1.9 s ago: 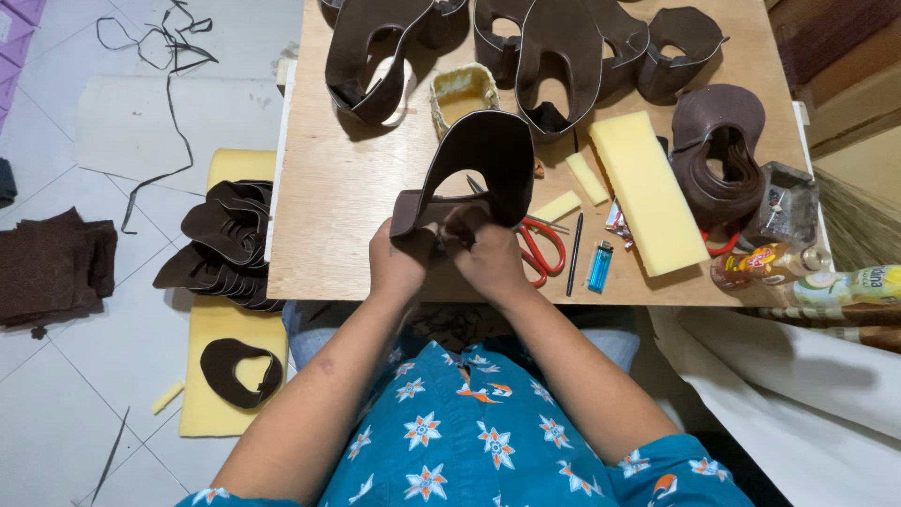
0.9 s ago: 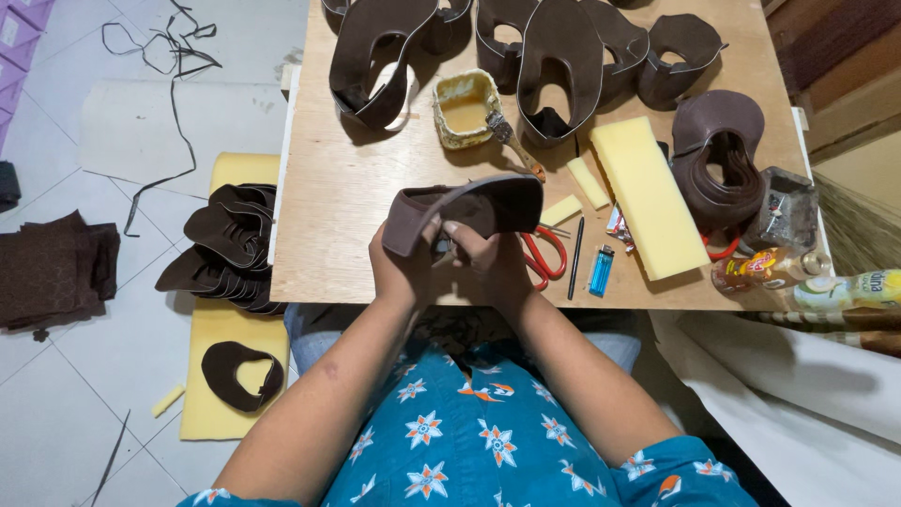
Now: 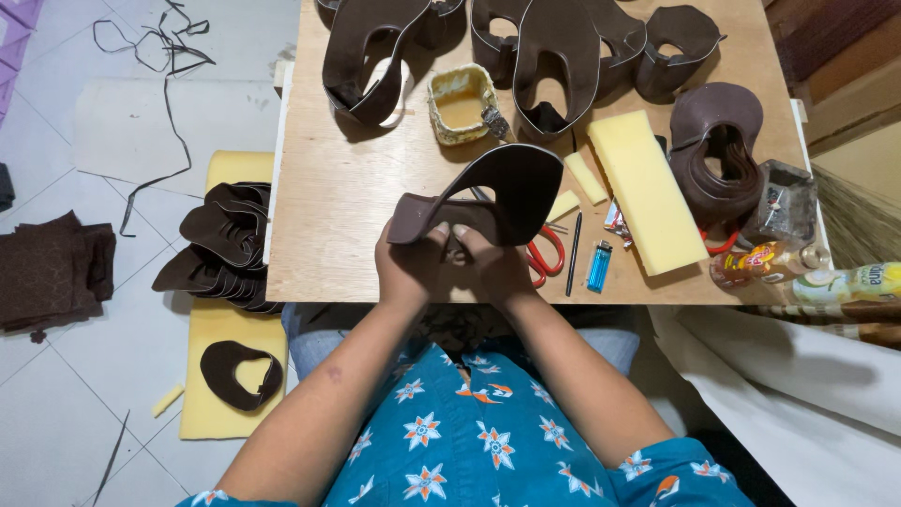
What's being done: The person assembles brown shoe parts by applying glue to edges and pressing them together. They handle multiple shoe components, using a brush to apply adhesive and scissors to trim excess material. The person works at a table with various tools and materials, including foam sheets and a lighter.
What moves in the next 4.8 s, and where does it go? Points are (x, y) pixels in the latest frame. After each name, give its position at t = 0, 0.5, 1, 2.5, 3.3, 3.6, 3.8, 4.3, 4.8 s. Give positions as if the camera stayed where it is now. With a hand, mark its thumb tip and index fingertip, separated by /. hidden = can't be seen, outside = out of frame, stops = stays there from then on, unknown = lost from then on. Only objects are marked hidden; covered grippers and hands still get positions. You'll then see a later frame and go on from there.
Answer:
brown leather shoe upper: (476, 201) (473, 207) (457, 209) (423, 177) (451, 231) (468, 258) (469, 248) (466, 183) (486, 185)
left hand: (443, 225)/(434, 217) (442, 226)/(435, 214) (441, 221)/(429, 206) (442, 235)/(461, 238) (425, 209)/(451, 199) (454, 201)/(475, 208) (451, 210)/(463, 202) (457, 223)/(463, 213) (442, 212)/(445, 220)
right hand: (461, 228)/(460, 217) (471, 230)/(466, 206) (480, 216)/(465, 215) (483, 248)/(468, 194) (495, 242)/(483, 187) (489, 222)/(489, 196) (489, 219)/(489, 192) (543, 192)/(519, 170) (463, 258)/(459, 234)

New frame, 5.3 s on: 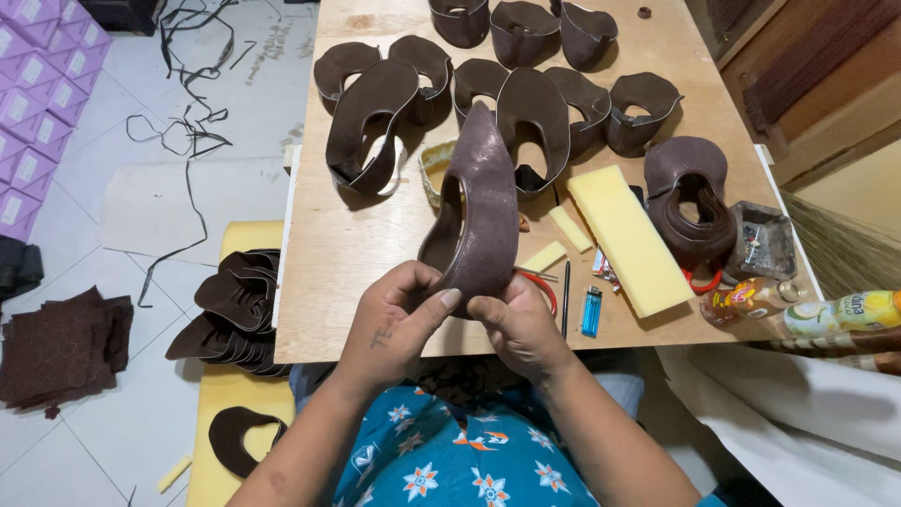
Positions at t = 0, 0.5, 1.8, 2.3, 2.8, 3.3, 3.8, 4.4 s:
brown leather shoe upper: (476, 218) (466, 230) (465, 309) (458, 295) (454, 275) (456, 259) (447, 255) (494, 287)
left hand: (454, 299)/(449, 298) (439, 287)/(434, 295) (427, 266)/(443, 281) (417, 268)/(433, 287) (417, 261)/(439, 274) (471, 331)/(454, 311) (423, 272)/(436, 288) (418, 279)/(422, 244)
right hand: (481, 305)/(467, 276) (475, 285)/(469, 264) (492, 273)/(464, 280) (516, 253)/(503, 268) (470, 334)/(455, 284) (490, 302)/(459, 278) (463, 318)/(453, 298) (472, 270)/(462, 261)

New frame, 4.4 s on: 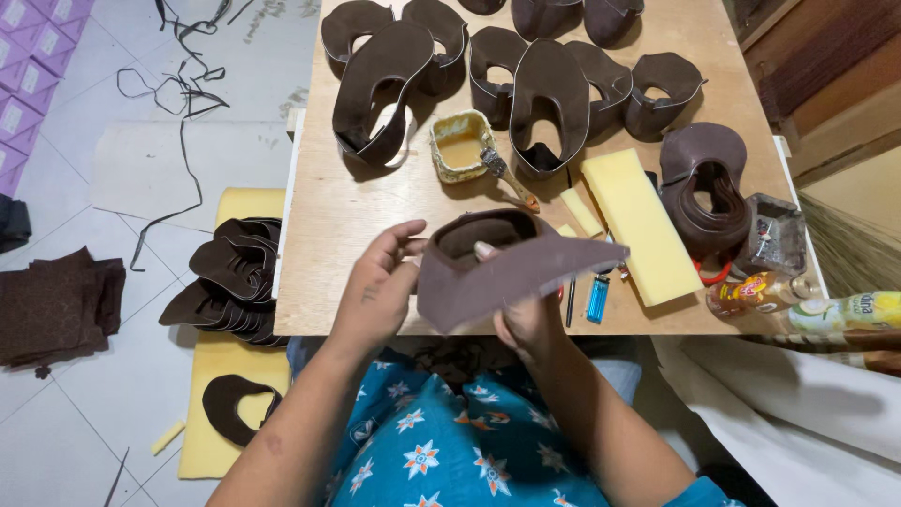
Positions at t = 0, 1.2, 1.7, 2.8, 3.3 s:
brown leather shoe upper: (500, 268) (501, 249) (468, 215) (222, 408) (222, 408)
left hand: (425, 256)/(430, 220) (442, 287)/(419, 234) (409, 287)/(384, 226) (188, 437)/(205, 442) (394, 260)/(394, 257)
right hand: (480, 250)/(469, 239) (499, 253)/(477, 253) (484, 257)/(463, 258) (474, 257)/(474, 245) (456, 280)/(454, 269)

